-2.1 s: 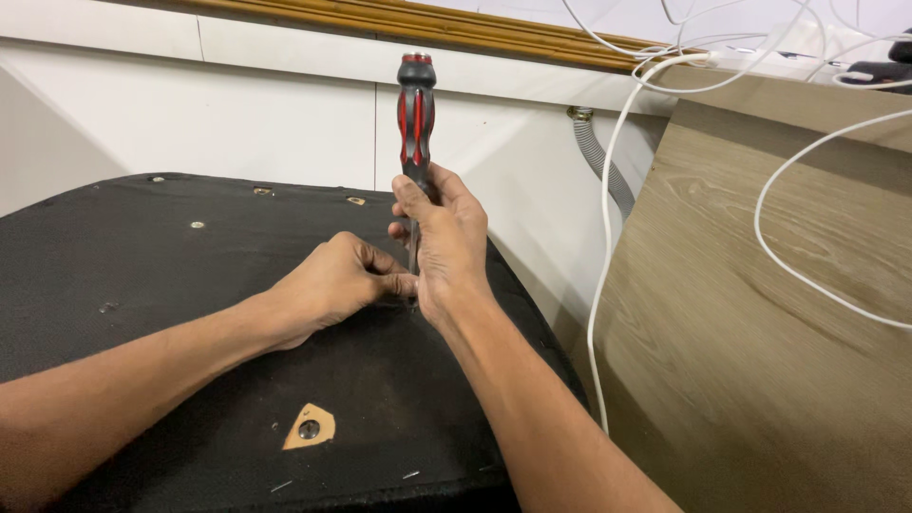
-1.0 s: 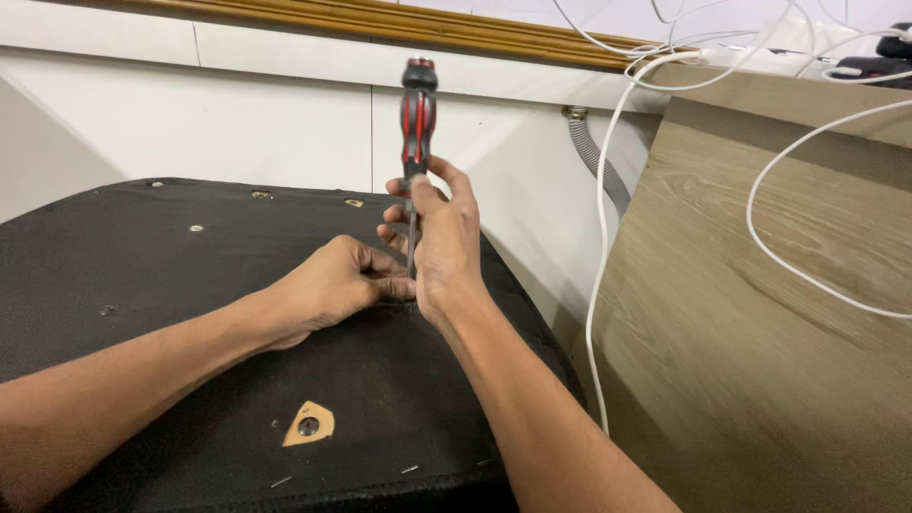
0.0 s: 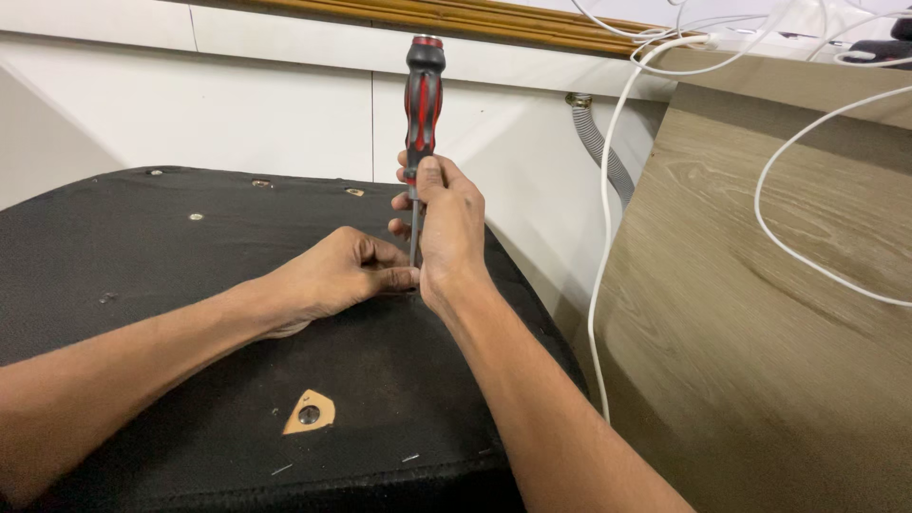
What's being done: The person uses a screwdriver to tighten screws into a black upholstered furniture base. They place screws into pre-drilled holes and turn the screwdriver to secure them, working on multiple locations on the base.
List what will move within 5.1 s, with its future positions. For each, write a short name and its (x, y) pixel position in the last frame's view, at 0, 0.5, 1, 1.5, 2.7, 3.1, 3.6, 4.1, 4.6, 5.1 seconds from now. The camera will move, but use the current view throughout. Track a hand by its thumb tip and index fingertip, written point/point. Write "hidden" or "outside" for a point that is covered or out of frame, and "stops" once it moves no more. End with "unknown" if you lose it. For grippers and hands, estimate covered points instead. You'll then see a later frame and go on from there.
right hand: (422, 159)/(402, 160) (428, 163)/(423, 159) (425, 167)/(407, 161) (421, 166)/(417, 163) (411, 163)/(414, 155) (410, 153)/(402, 157) (410, 155)/(414, 157) (411, 158)/(413, 159) (411, 160)/(411, 160) (403, 165)/(412, 159)

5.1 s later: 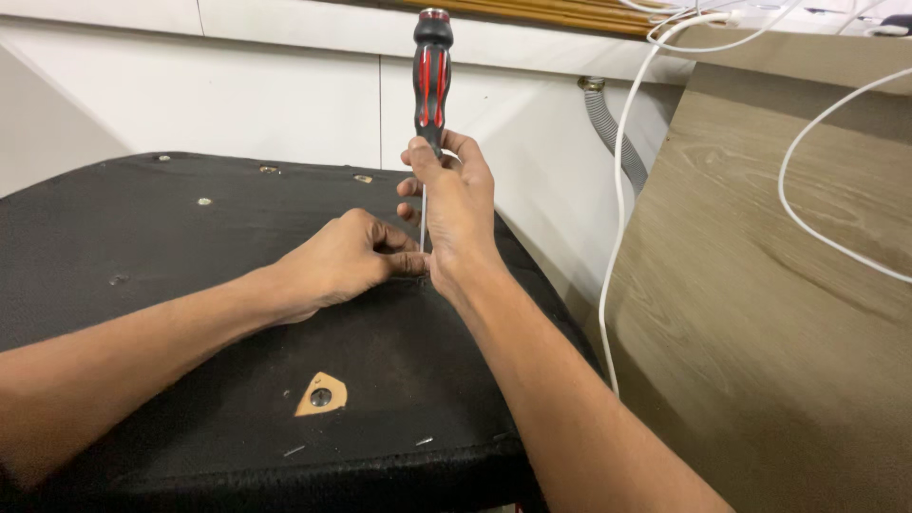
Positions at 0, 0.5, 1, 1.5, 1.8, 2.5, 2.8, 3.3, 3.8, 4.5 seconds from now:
red and black screwdriver: (428, 134) (432, 132) (439, 131) (443, 134) (439, 130) (441, 130) (424, 121) (425, 126) (412, 122) (414, 123)
left hand: (425, 264)/(421, 278) (430, 266)/(422, 280) (425, 266)/(413, 282) (422, 269)/(418, 274) (425, 265)/(417, 282) (427, 266)/(415, 274) (423, 262)/(421, 265) stops
right hand: (411, 142)/(421, 137) (431, 143)/(426, 137) (430, 140)/(419, 143) (439, 140)/(423, 141) (440, 139)/(424, 136) (431, 133)/(412, 140) (431, 131)/(413, 138) (434, 129)/(408, 140) (423, 127)/(410, 138) (425, 127)/(408, 139)

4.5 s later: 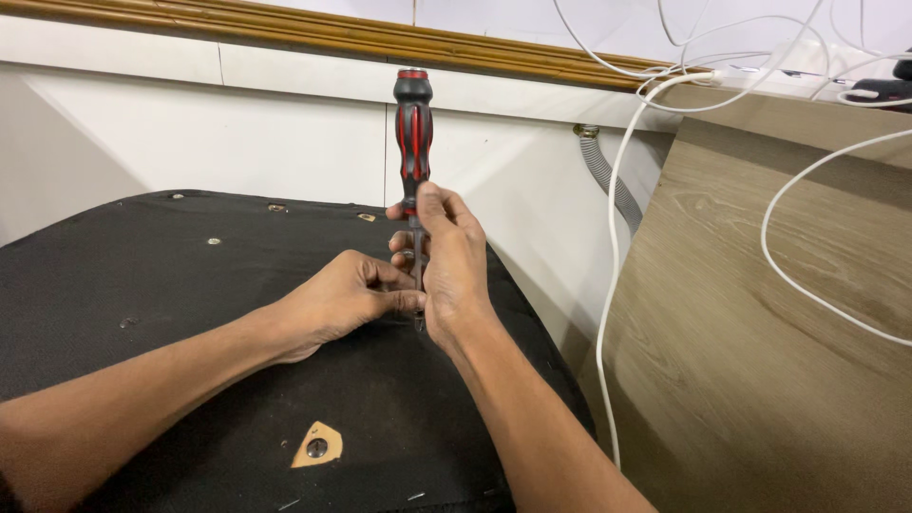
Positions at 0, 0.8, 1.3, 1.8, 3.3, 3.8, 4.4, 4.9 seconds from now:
red and black screwdriver: (415, 182) (412, 184) (419, 187) (416, 188) (492, 187) (406, 209) (277, 312) (277, 312)
small dark screw: (419, 322) (419, 324) (419, 325) (417, 326) hidden (370, 230) (335, 219) (361, 223)
left hand: (421, 306)/(421, 309) (420, 308)/(422, 311) (421, 309)/(421, 310) (419, 312)/(420, 314) (426, 296)/(403, 314) (367, 208)/(357, 250) (322, 193)/(345, 229) (345, 205)/(364, 242)
right hand: (425, 187)/(409, 195) (415, 195)/(411, 193) (439, 195)/(404, 195) (418, 193)/(408, 195) (497, 195)/(472, 190) (413, 219)/(406, 226) (327, 282)/(333, 270) (346, 255)/(338, 254)

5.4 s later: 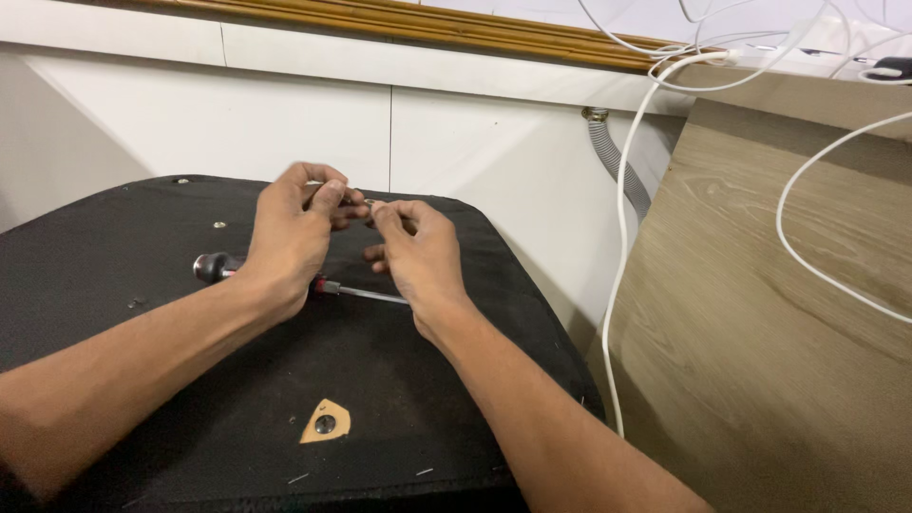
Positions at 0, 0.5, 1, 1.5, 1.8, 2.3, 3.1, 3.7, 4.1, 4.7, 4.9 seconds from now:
small dark screw: (365, 202) (406, 247) (445, 290) (429, 284) (435, 292) (424, 293) (421, 290) (418, 287) (416, 291) (413, 296) (412, 298)
left hand: (334, 185)/(345, 187) (363, 241)/(392, 227) (421, 301)/(423, 290) (400, 269)/(409, 268) (401, 286)/(418, 274) (420, 314)/(405, 301) (428, 315)/(410, 309) (427, 303)/(404, 309) (426, 310)/(409, 307) (411, 319)/(418, 301) (387, 309)/(423, 284)
right hand: (378, 200)/(373, 214) (409, 222)/(399, 228) (446, 280)/(442, 271) (422, 299)/(423, 285) (424, 303)/(440, 300) (421, 294)/(431, 301) (417, 292)/(435, 298) (422, 291)/(424, 283) (417, 292)/(431, 292) (406, 296)/(438, 300) (405, 295)/(415, 287)

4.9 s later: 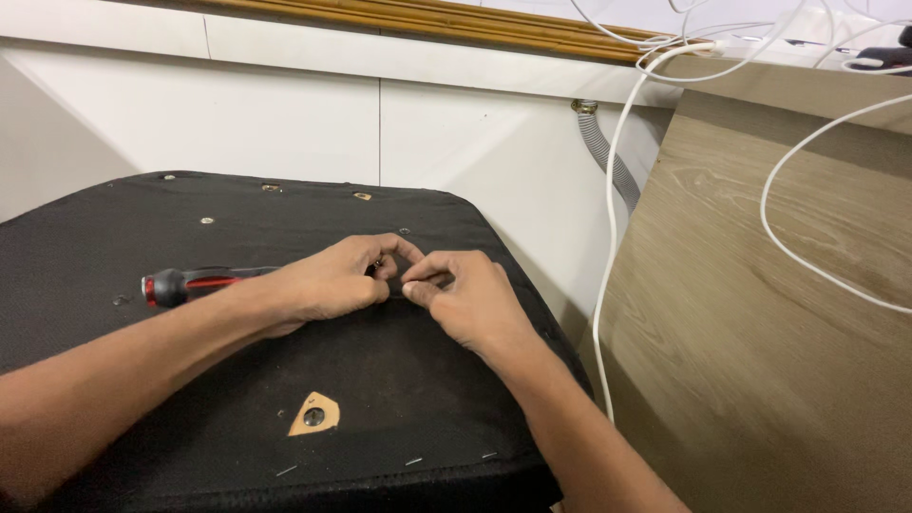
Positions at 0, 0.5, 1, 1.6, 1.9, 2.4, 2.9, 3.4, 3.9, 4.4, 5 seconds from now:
red and black screwdriver: (261, 275) (261, 275) (261, 275) (256, 270) (249, 278) (252, 291) stops
left hand: (378, 297)/(415, 273) (374, 288)/(407, 265) (370, 285)/(404, 268) (361, 266)/(354, 244) (354, 263)/(348, 256) (388, 276)/(399, 255) (386, 279)/(393, 264) (380, 282)/(397, 258) (377, 274)/(392, 260) (382, 278)/(387, 259) (381, 274)/(382, 260)
right hand: (397, 283)/(407, 276) (398, 299)/(425, 292) (396, 284)/(410, 271) (392, 290)/(409, 287) (393, 288)/(418, 279) (402, 288)/(422, 287) (399, 286)/(413, 277) (395, 285)/(420, 274) (399, 288)/(416, 287) (397, 287)/(420, 282) (399, 294)/(424, 291)

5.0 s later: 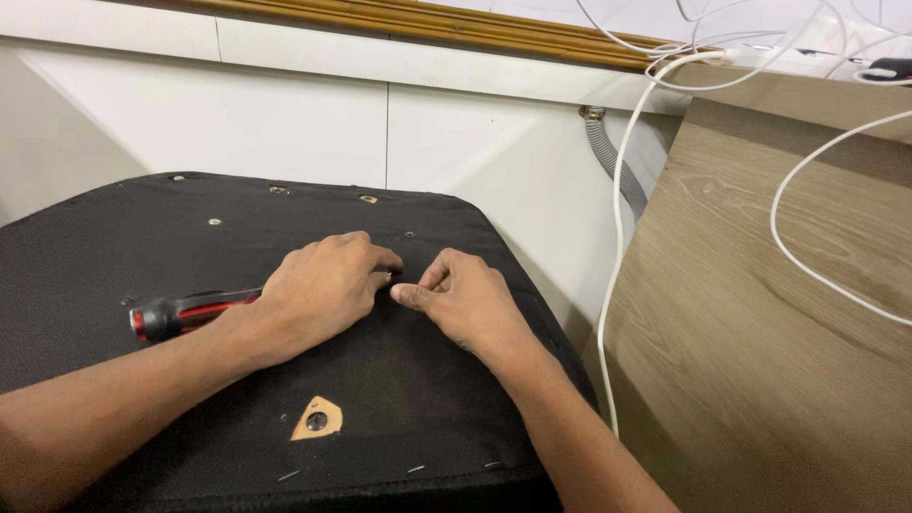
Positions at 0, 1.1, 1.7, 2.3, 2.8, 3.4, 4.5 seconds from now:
left hand: (384, 279)/(385, 265) (388, 285)/(389, 271) (384, 238)/(389, 235) (389, 282)/(386, 274) (390, 289)/(378, 283) (391, 290)/(381, 283) (393, 289)/(385, 278)
right hand: (402, 299)/(427, 296) (398, 298)/(421, 292) (397, 295)/(420, 290) (403, 300)/(426, 299) (399, 294)/(411, 285) (400, 298)/(417, 287) (406, 298)/(419, 291)

